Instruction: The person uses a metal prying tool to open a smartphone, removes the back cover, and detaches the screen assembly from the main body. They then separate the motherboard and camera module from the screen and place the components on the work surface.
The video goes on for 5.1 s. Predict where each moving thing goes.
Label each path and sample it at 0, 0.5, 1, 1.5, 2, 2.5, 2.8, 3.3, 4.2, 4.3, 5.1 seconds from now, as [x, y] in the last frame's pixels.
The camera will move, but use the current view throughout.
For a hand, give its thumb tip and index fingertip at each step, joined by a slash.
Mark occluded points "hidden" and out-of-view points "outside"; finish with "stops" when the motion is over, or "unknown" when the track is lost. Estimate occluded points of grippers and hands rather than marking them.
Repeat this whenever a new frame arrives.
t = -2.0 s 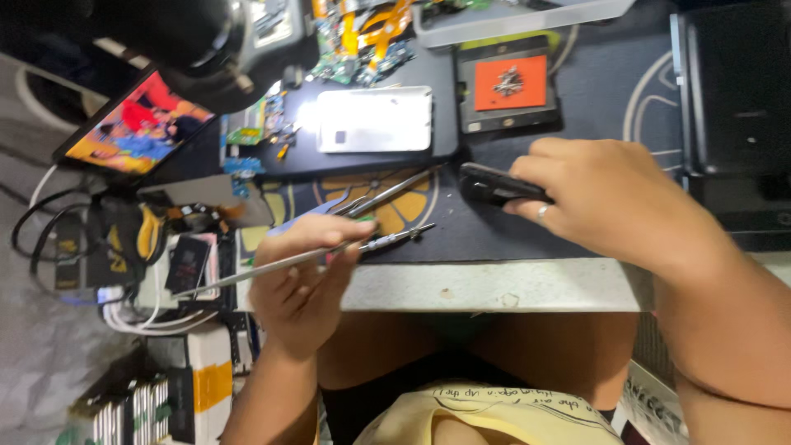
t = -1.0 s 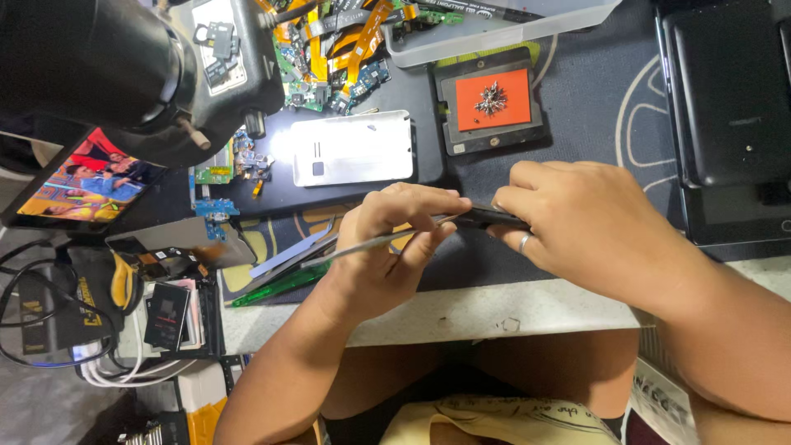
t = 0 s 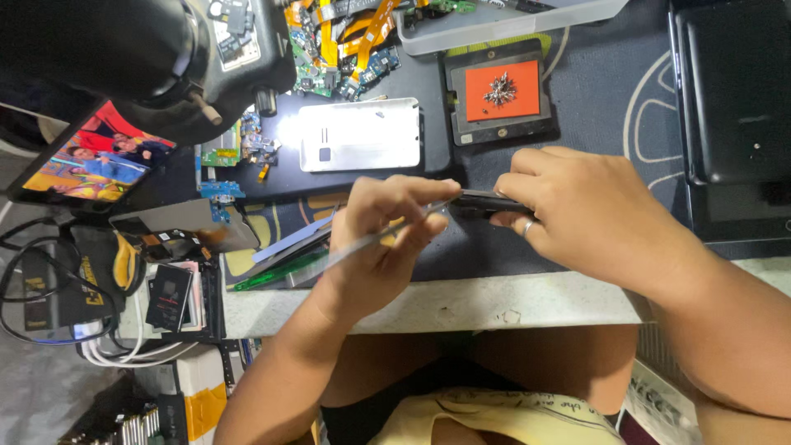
metal prying tool: [368, 240] [370, 253] [370, 239] [377, 200] [392, 287] [415, 188] [400, 172] [434, 320] [395, 274] [388, 234] [377, 226]
smartphone with green motherboard: [484, 203] [483, 205] [485, 209] [485, 211] [494, 209] [488, 213] [488, 213] [491, 212] [488, 217] [486, 217] [515, 197]
black phone back frame: [482, 210] [482, 211] [485, 214] [485, 216] [494, 214] [488, 218] [488, 218] [491, 217] [488, 222] [486, 222] [522, 213]
left hand: [441, 217]/[413, 208] [431, 225]/[402, 226] [441, 209]/[409, 207] [440, 210]/[412, 197] [451, 227]/[430, 243] [459, 201]/[437, 182] [458, 200]/[434, 176] [486, 271]/[455, 258] [466, 234]/[440, 229] [463, 224]/[428, 218] [463, 215]/[439, 208]
right hand: [504, 223]/[510, 200] [508, 224]/[503, 203] [525, 222]/[503, 207] [522, 223]/[499, 209] [520, 221]/[501, 207] [521, 220]/[498, 205] [519, 220]/[499, 208] [516, 221]/[499, 203] [520, 225]/[516, 215] [519, 227]/[515, 215] [510, 237]/[534, 179]

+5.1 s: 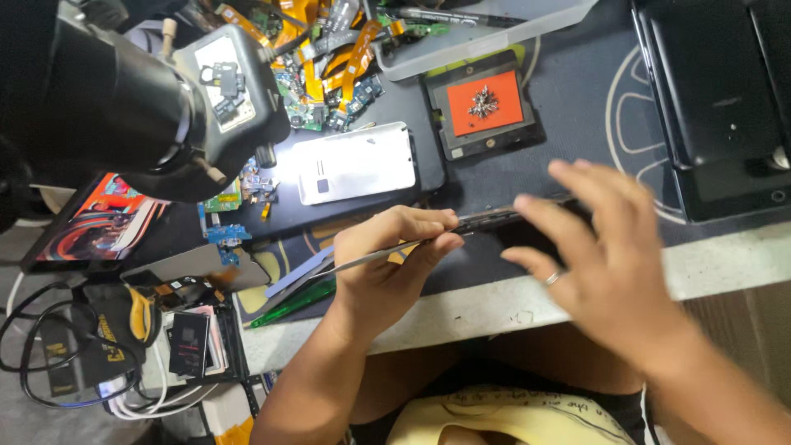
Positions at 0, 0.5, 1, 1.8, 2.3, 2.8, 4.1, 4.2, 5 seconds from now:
metal prying tool: [377, 256] [395, 229] [387, 259] [396, 257] [409, 222] [384, 307] [404, 345] [412, 369] [424, 358]
smartphone with green motherboard: [504, 216] [515, 215] [518, 215] [514, 218] [501, 240] [514, 237] stops
black phone back frame: [513, 231] [521, 235] [522, 232] [508, 244] [501, 247] [531, 247] [530, 249] stops
left hand: [457, 238]/[434, 233] [459, 228]/[445, 224] [462, 239]/[441, 235] [463, 242]/[441, 236] [498, 225]/[476, 227] [467, 263]/[445, 253] [487, 278]/[457, 274] [492, 293]/[463, 288] [480, 285]/[481, 287]
right hand: [505, 252]/[520, 198] [484, 253]/[492, 223] [490, 246]/[495, 218] [485, 268]/[514, 228] [476, 256]/[513, 218] [471, 258]/[537, 197] [470, 271]/[517, 208] [476, 260]/[524, 205] [474, 272]/[534, 217]

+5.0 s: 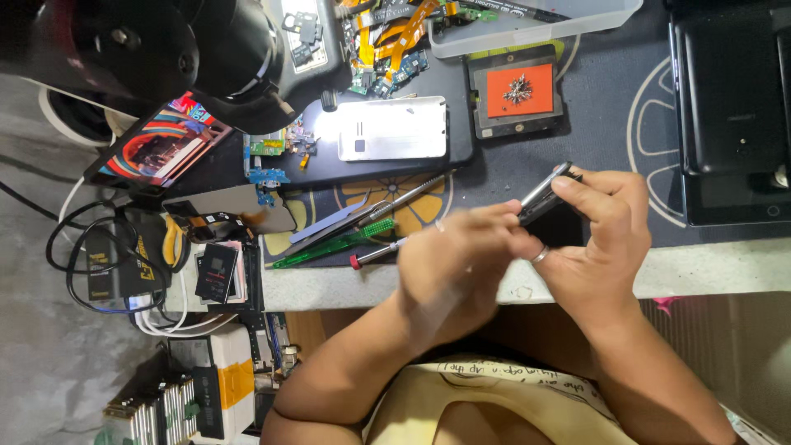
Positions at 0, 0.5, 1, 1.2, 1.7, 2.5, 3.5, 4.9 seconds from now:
metal prying tool: [451, 297] [443, 217] [453, 256] [449, 255] [475, 267] [552, 315] [500, 234] [563, 309]
smartphone with green motherboard: [548, 203] [552, 204] [572, 210] [571, 204] [592, 175] [607, 169] [601, 176] [618, 172]
black phone back frame: [557, 220] [563, 221] [571, 228] [573, 225] [595, 179] [609, 174] [603, 182] [621, 183]
left hand: [510, 240]/[514, 238] [504, 219]/[487, 216] [534, 233]/[512, 231] [530, 235]/[510, 228] [560, 235]/[530, 216] [584, 235]/[562, 248] [583, 216]/[553, 219] [601, 220]/[571, 235]
right hand: [501, 234]/[568, 186] [503, 232]/[569, 187] [523, 223]/[551, 199] [521, 224]/[565, 199] [562, 182]/[621, 150] [573, 217]/[629, 168] [585, 197]/[624, 178] [639, 169]/[666, 168]

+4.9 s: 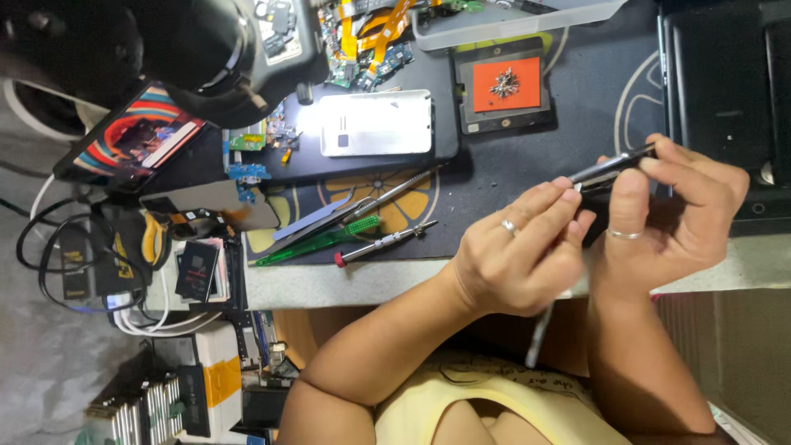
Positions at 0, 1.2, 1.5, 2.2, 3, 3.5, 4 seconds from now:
metal prying tool: [549, 309] [487, 273] [500, 300] [455, 325] [416, 294] [446, 342] [441, 332]
smartphone with green motherboard: [606, 171] [601, 175] [602, 175] [566, 196] [530, 206] [536, 204] [553, 193]
black phone back frame: [608, 182] [606, 186] [607, 186] [578, 206] [541, 219] [551, 224] [577, 222]
left hand: [588, 219]/[558, 235] [555, 229]/[528, 233] [549, 239]/[538, 244] [514, 262]/[503, 266] [478, 260]/[457, 267] [486, 275]/[475, 288] [491, 257]/[475, 271]
right hand: [626, 168]/[654, 167] [609, 163]/[659, 145] [615, 162]/[665, 141] [592, 182]/[626, 166] [549, 192]/[581, 166] [554, 207]/[598, 147] [560, 231]/[567, 140]

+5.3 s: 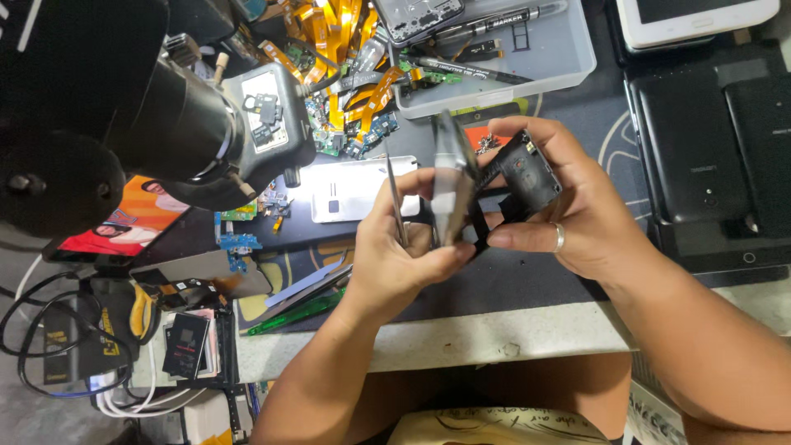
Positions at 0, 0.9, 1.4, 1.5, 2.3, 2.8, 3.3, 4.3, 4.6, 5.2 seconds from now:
metal prying tool: [394, 198] [389, 172] [500, 302] [497, 303] [419, 206] hidden hidden [419, 180] [447, 178] [446, 173]
smartphone with green motherboard: [451, 183] [425, 179] [550, 340] [547, 341] [462, 223] [460, 183] [461, 184] [470, 215] [462, 227] [462, 219]
black phone back frame: [517, 183] [538, 151] [444, 174] [404, 170] [357, 162] stops
left hand: [466, 250]/[441, 179] [395, 205]/[451, 190] [483, 370]/[520, 350] [479, 370]/[517, 350] [420, 250]/[477, 248] [439, 229]/[413, 169] [462, 235]/[422, 162] [425, 200]/[448, 216] [434, 205]/[472, 205] [425, 195]/[465, 198]
right hand: [492, 242]/[496, 131] [582, 98]/[508, 127] [437, 179]/[423, 126] [399, 174]/[386, 136] [529, 148]/[468, 149] [533, 143]/[501, 130] [518, 146]/[504, 113] [479, 194]/[501, 143] [478, 212]/[504, 159] [471, 197]/[495, 147]

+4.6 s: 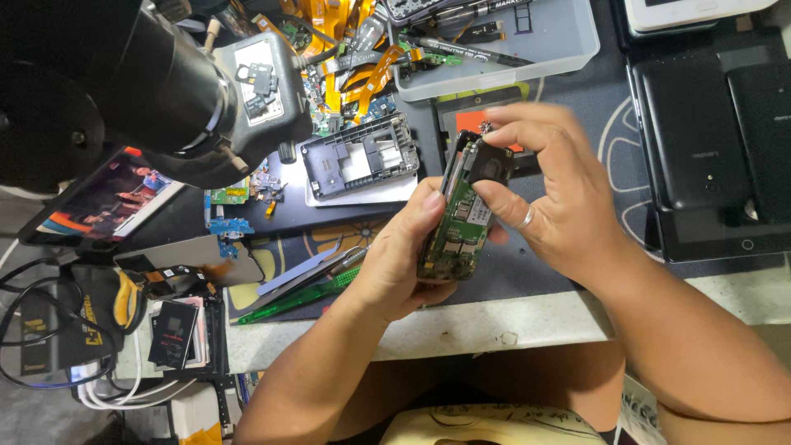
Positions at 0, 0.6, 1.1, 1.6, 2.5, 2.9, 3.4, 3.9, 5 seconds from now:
metal prying tool: [447, 163] [445, 160] [444, 157] [430, 172] [425, 172] [433, 174] [432, 174] [433, 176] [430, 183]
smartphone with green motherboard: [463, 210] [462, 203] [470, 212] [514, 156] [505, 174] [509, 175] [511, 177] [515, 182] [510, 184]
left hand: [435, 189]/[472, 191] [426, 180]/[464, 185] [430, 183]/[472, 191] [486, 228]/[433, 134] [466, 222]/[442, 139] [465, 224]/[446, 141] [464, 224]/[447, 143] [469, 230]/[453, 146] [485, 238]/[454, 148]
right hand: [480, 194]/[505, 140] [471, 182]/[495, 131] [477, 189]/[482, 138] [536, 127]/[557, 93] [519, 219]/[532, 134] [519, 224]/[535, 139] [523, 225]/[542, 143] [527, 230]/[543, 144] [531, 216]/[519, 137]

